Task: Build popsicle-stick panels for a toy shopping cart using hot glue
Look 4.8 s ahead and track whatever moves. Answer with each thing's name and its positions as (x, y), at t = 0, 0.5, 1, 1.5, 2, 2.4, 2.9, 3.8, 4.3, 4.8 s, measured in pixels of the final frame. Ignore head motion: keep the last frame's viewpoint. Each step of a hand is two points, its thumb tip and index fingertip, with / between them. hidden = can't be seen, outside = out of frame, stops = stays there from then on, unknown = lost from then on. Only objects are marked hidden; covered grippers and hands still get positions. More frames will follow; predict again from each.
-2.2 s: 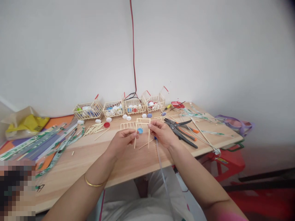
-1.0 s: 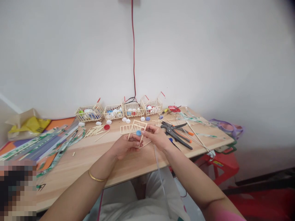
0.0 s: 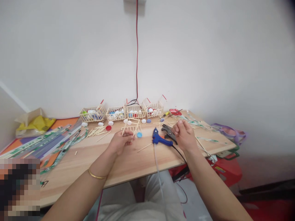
U-shaped wooden stick frame: (131, 126) (129, 124) (135, 128) (134, 127) (136, 128) (136, 129) (131, 126) (131, 127) (134, 127) (137, 128)
left hand: (136, 137)/(132, 134) (135, 136)/(131, 133) (140, 138)/(136, 136) (139, 139)/(136, 137) (140, 141)/(137, 137) (140, 141)/(137, 138) (136, 137)/(134, 133) (137, 136)/(134, 134) (138, 139)/(138, 135) (136, 132)/(140, 134)
right hand: (180, 121)/(179, 127) (175, 136)/(172, 129) (166, 116)/(150, 116) (150, 121)/(142, 121) (143, 125)/(139, 126) (144, 127)/(140, 126) (176, 115)/(161, 107) (142, 130)/(141, 132) (140, 132)/(141, 134) (148, 125)/(147, 121)

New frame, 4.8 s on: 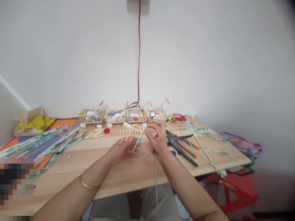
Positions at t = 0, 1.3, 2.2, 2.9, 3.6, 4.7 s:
U-shaped wooden stick frame: (136, 134) (138, 138) (138, 137) (139, 137) (139, 140) (136, 135)
left hand: (133, 139)/(138, 140) (136, 142)/(139, 145) (134, 141)/(138, 144) (135, 141)/(139, 145) (138, 146)/(141, 147) (131, 137)/(138, 142)
right hand: (147, 131)/(147, 127) (145, 132)/(142, 132) (152, 126)/(148, 131) (154, 125)/(151, 128) (143, 134)/(142, 134) (167, 122)/(164, 126)

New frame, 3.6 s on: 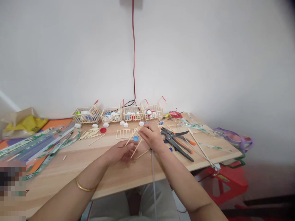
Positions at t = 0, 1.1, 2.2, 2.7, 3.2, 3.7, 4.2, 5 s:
U-shaped wooden stick frame: (136, 138) (133, 133) (132, 132) (135, 131) (137, 134) (127, 124) (131, 128) (133, 130)
left hand: (135, 144)/(138, 145) (128, 136)/(135, 140) (126, 133)/(135, 139) (125, 133)/(135, 138) (126, 135)/(134, 140) (118, 128)/(126, 132) (122, 131)/(130, 135) (115, 127)/(115, 134)
right hand: (140, 132)/(139, 133) (163, 119)/(161, 124) (138, 133)/(140, 134) (140, 132)/(142, 135) (141, 132)/(139, 130) (152, 121)/(151, 126) (138, 136)/(138, 131) (138, 136)/(139, 141)

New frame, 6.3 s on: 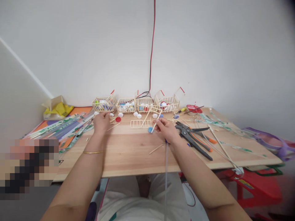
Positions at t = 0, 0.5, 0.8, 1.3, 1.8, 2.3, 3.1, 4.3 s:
U-shaped wooden stick frame: (153, 117) (144, 126) (141, 129) (140, 129) (140, 125) (143, 134) (139, 136) (138, 133)
short wooden stick: hidden hidden hidden hidden (113, 117) (106, 120) hidden (129, 127)
left hand: (108, 115)/(109, 114) (114, 121)/(115, 122) (116, 120)/(116, 121) (116, 114)/(118, 119) (115, 116)/(117, 118) (107, 118)/(110, 124) (97, 120)/(100, 116) (133, 130)/(131, 128)
right hand: (155, 121)/(154, 124) (147, 130)/(148, 134) (144, 135)/(147, 139) (144, 134)/(146, 137) (143, 132)/(145, 135) (143, 139)/(143, 142) (140, 143)/(141, 146) (144, 138)/(143, 141)

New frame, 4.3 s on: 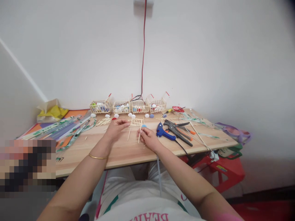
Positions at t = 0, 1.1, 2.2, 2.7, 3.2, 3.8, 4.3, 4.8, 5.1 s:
short wooden stick: (127, 123) (134, 126) (137, 127) stops
left hand: (131, 125)/(128, 123) (137, 127)/(135, 123) (136, 128)/(133, 126) (136, 128)/(133, 128) (136, 127)/(133, 128) (136, 125)/(135, 125) (136, 128)/(134, 125) (136, 127)/(134, 127) (135, 127)/(133, 128)
right hand: (140, 130)/(139, 134) (139, 127)/(139, 129) (140, 127)/(142, 128) stops

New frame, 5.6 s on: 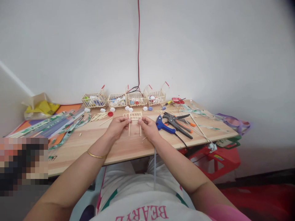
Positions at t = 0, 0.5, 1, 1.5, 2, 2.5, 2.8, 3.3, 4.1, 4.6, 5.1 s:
U-shaped wooden stick frame: (135, 122) (134, 122) (135, 121) (135, 122) (130, 121) (135, 131) (136, 130) (137, 130) (136, 131) (133, 131) (135, 132)
short wooden stick: (135, 120) (134, 121) (135, 120) (135, 120) (145, 117) (164, 120) (166, 125) hidden hidden hidden hidden
left hand: (133, 121)/(132, 122) (132, 120)/(131, 122) (132, 119)/(132, 121) (133, 119)/(132, 121) (128, 119)/(127, 122) (135, 128)/(133, 129) (133, 126)/(131, 130) (133, 123)/(133, 124) (133, 118)/(127, 119) (134, 115)/(128, 122) (135, 129)/(137, 132)
right hand: (139, 120)/(139, 123) (138, 122)/(138, 121) (140, 120)/(139, 122) (140, 119)/(139, 121) (147, 115)/(146, 114) (162, 123)/(161, 120) (164, 125)/(162, 122) (149, 130)/(145, 129) (141, 133)/(140, 135) (138, 133)/(136, 133) (152, 129)/(149, 129)

